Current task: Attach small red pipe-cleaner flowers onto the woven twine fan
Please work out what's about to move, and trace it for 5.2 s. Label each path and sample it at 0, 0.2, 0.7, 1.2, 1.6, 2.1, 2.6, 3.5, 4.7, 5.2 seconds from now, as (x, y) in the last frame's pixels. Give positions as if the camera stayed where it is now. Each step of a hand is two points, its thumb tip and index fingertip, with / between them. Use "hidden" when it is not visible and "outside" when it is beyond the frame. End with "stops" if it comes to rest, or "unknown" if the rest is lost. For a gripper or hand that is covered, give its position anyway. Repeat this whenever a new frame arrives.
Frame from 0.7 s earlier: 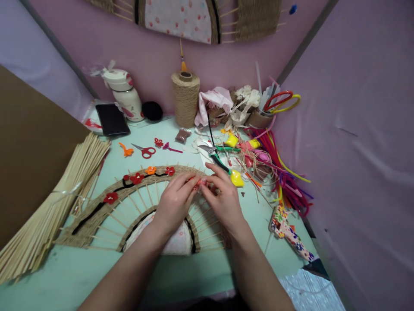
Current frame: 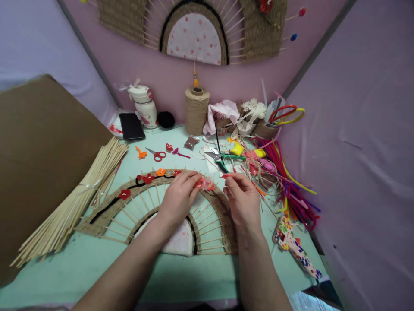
small packet of red clay: (206, 185) (191, 163) (184, 162) stops
small red clay piece: (226, 175) (225, 177) (211, 191) (209, 208) (215, 214) (215, 221) (219, 227) (213, 237) (225, 235) (225, 233)
small red clay piece: hidden hidden hidden hidden hidden hidden (181, 238) (164, 225) stops
left hand: (200, 184)/(203, 176) (186, 165)/(191, 155) (212, 193)/(209, 188) (209, 210)/(205, 208) (215, 215)/(211, 210) (214, 224)/(218, 222) (183, 238)/(187, 239) (214, 239)/(217, 240) (213, 223)/(220, 217) (211, 225)/(216, 214)
right hand: (227, 177)/(226, 176) (227, 178)/(225, 173) (212, 193)/(212, 191) (212, 211)/(209, 211) (218, 218)/(213, 218) (222, 224)/(219, 224) (220, 228)/(218, 219) (217, 236)/(215, 238) (234, 246)/(225, 237) (232, 243)/(224, 235)

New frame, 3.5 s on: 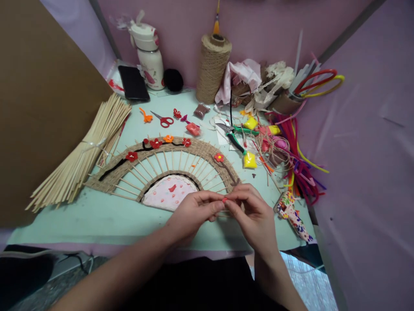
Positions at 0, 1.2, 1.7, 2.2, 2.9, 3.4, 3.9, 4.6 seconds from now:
small red clay piece: (224, 200) (236, 199) (236, 197) (217, 196) (207, 196) (201, 196) (205, 195) (210, 194)
left hand: (228, 201)/(227, 203) (222, 189)/(230, 183) (220, 190)/(226, 180) (204, 175)/(229, 172) (185, 167)/(216, 168) (192, 168)/(222, 169) (192, 167)/(224, 167) (192, 164)/(225, 165)
right hand: (228, 199)/(226, 200) (243, 209)/(237, 201) (241, 206)/(236, 198) (209, 217)/(216, 184) (194, 238)/(204, 191) (199, 244)/(212, 184) (196, 240)/(202, 193) (199, 237)/(208, 190)

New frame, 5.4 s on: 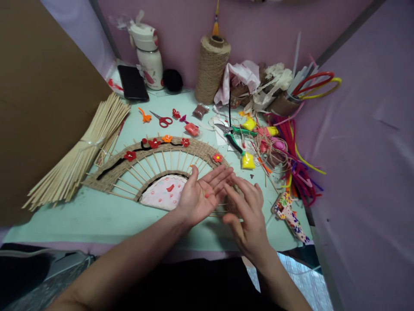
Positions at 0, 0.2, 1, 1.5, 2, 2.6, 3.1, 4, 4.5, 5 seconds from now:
small red clay piece: (207, 196) (211, 193) (231, 181) (227, 180) (227, 181) (227, 183) (227, 183) hidden hidden hidden
small red clay piece: (170, 187) (170, 187) (170, 187) (170, 187) (170, 187) (170, 187) (170, 187) (170, 187) (189, 194) (198, 199)
left hand: (197, 165)/(224, 166) (199, 165)/(227, 167) (189, 177)/(200, 168) (190, 182)/(198, 170) (191, 181)/(199, 170) (192, 181)/(198, 171) (189, 180)/(198, 171) (164, 186)/(163, 182) (190, 194)/(189, 188) (198, 199)/(195, 197)
right hand: (220, 214)/(220, 186) (219, 201)/(216, 195) (234, 182)/(232, 180) (229, 182)/(228, 179) (230, 183)/(228, 181) (229, 184)/(228, 184) (232, 187)/(227, 183) (206, 194)/(201, 188) (192, 199)/(190, 189) (200, 200)/(199, 200)

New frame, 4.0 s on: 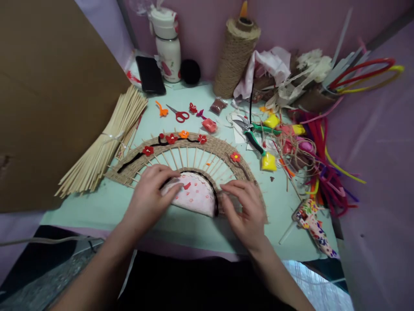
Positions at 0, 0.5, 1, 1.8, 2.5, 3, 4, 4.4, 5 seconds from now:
small red clay piece: (187, 186) (209, 194) (218, 200) (224, 196) (226, 203) (235, 197) (223, 199) (219, 199) hidden
left hand: (182, 184)/(181, 179) (210, 195)/(208, 187) (218, 200)/(215, 197) (194, 190)/(195, 191) (209, 198)/(210, 194) (228, 192)/(227, 195) (210, 174)/(235, 173) (208, 173)/(234, 172) (200, 164)/(234, 161)
right hand: (226, 195)/(222, 189) (212, 200)/(210, 189) (219, 201)/(219, 201) (225, 199)/(223, 199) (230, 205)/(226, 203) (238, 212)/(234, 199) (219, 223)/(225, 191) (225, 247)/(233, 193) (210, 253)/(216, 201)

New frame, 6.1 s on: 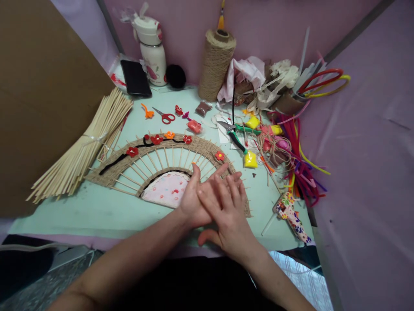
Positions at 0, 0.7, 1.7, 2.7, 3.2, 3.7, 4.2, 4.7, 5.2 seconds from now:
small red clay piece: hidden (211, 193) (233, 180) stops
small red clay piece: (176, 191) (176, 191) (176, 191) (176, 191) (176, 191) (176, 191) (176, 191) (177, 191) (214, 195)
left hand: (193, 161)/(226, 161) (197, 161)/(228, 162) (187, 160)/(213, 161) (189, 160)/(210, 164) (192, 160)/(210, 164) (192, 160)/(210, 164) (163, 176)/(162, 172) (181, 191)/(182, 193) (217, 194)/(213, 196)
right hand: (195, 239)/(201, 192) (230, 202)/(228, 186) (237, 179)/(236, 178) (235, 178)/(231, 177) (240, 182)/(232, 178) (240, 183)/(231, 178) (232, 189)/(226, 180) (222, 200)/(215, 194) (235, 204)/(228, 197)

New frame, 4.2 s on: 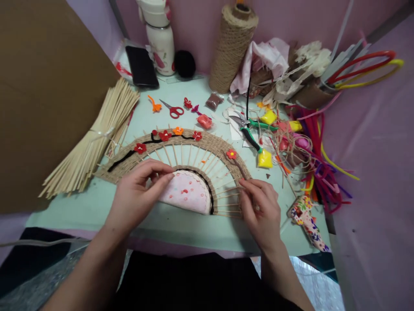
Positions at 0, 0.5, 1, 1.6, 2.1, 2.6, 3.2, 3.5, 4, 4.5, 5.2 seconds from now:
small red clay piece: (185, 191) (186, 192) (227, 199) (225, 193) hidden hidden (211, 183) (211, 185) (211, 187) (211, 190) hidden
left hand: (172, 176)/(171, 172) (190, 192)/(191, 194) (231, 199)/(225, 200) (216, 168)/(243, 172) (198, 158)/(232, 161) (188, 153)/(224, 154) (196, 155)/(232, 155) (197, 157)/(234, 157) (195, 155)/(231, 152) (196, 155)/(232, 155) (203, 121)/(201, 114)
right hand: (245, 191)/(239, 182) (234, 203)/(227, 196) (249, 209)/(242, 201) (232, 208)/(238, 185) (201, 228)/(210, 188) (199, 230)/(207, 187) (218, 226)/(232, 180) (203, 228)/(211, 187) (204, 228)/(212, 186) (241, 205)/(234, 196) (213, 126)/(214, 125)

